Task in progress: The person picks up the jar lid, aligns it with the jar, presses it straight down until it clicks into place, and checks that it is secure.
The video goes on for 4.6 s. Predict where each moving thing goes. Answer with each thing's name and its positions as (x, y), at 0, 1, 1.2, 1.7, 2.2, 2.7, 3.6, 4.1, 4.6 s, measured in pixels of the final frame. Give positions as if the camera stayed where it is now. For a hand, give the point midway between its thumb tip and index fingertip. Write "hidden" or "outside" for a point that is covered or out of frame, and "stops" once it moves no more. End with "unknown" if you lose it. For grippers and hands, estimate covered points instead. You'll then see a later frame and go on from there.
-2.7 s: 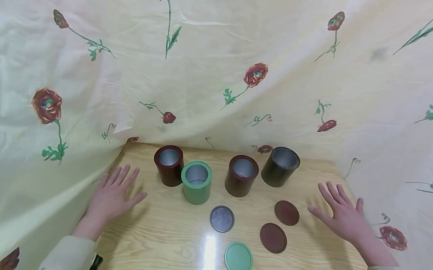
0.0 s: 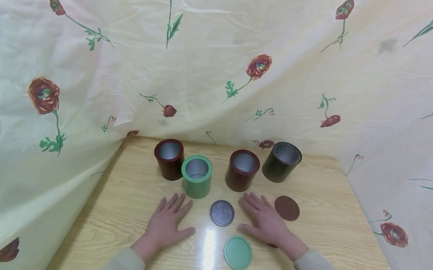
black round jar lid: (222, 213) (222, 213) (219, 215) (215, 218) (213, 222) (214, 224) (214, 216) (221, 199) (240, 178)
left hand: (200, 215) (211, 218) unknown
right hand: (246, 212) (236, 215) (235, 216) (231, 218) (227, 221) (227, 223) (229, 215) (237, 198) (258, 178)

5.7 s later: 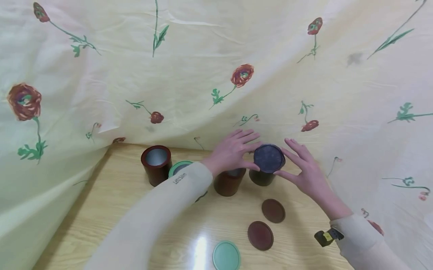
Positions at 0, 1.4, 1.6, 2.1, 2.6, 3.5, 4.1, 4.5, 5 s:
left hand: (268, 157) (276, 153) (276, 155) (275, 154) (268, 158) (274, 152) stops

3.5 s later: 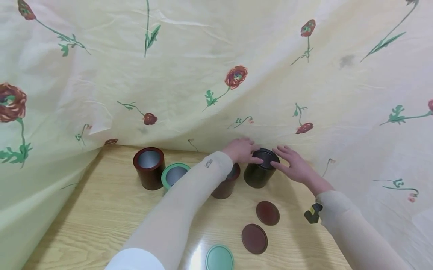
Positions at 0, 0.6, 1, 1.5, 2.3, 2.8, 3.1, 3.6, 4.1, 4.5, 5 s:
left hand: (269, 154) (269, 156) (269, 157) (270, 154) (247, 159) (229, 176) (220, 191) (213, 224) (208, 239) (211, 246) (212, 248)
right hand: (280, 157) (278, 160) (277, 159) (279, 156) (266, 168) (255, 184) (248, 195) (240, 218) (237, 236) (235, 246) (234, 252)

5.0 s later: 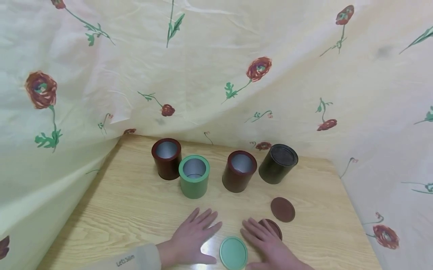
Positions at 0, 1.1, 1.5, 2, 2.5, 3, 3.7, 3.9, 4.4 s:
green round jar lid: (233, 253) (232, 248) (232, 249) (230, 242) (226, 231) (222, 216) (210, 193) (207, 188) (199, 174)
left hand: (227, 241) (233, 243) (233, 245) (230, 238) (225, 227) (221, 214) (209, 192) (206, 186) (198, 173)
right hand: (249, 247) (244, 248) (243, 249) (243, 239) (240, 230) (237, 216) (227, 193) (223, 187) (215, 174)

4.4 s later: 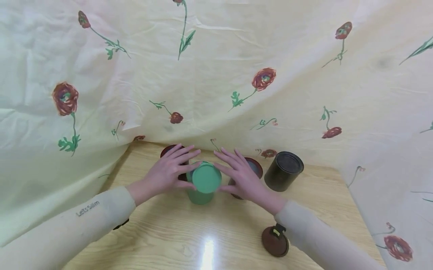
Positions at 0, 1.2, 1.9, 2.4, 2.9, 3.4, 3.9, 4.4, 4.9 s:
green round jar lid: (206, 178) (201, 169) (200, 171) (202, 170) (206, 167) (206, 167) (202, 168) (203, 171) (203, 172)
left hand: (206, 178) (202, 169) stops
right hand: (222, 178) (216, 170) (215, 172) (216, 171) (217, 169) (216, 169) stops

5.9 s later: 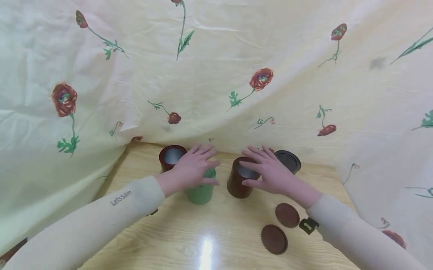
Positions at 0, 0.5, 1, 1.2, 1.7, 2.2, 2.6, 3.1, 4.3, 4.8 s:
left hand: (227, 173) (247, 187) (256, 206) (259, 213) (264, 227) (268, 233) (269, 236) (272, 236) (273, 237) (270, 236)
right hand: (249, 173) (266, 180) (280, 191) (282, 196) (288, 213) (291, 229) (294, 240) (293, 243) (284, 240) (282, 238)

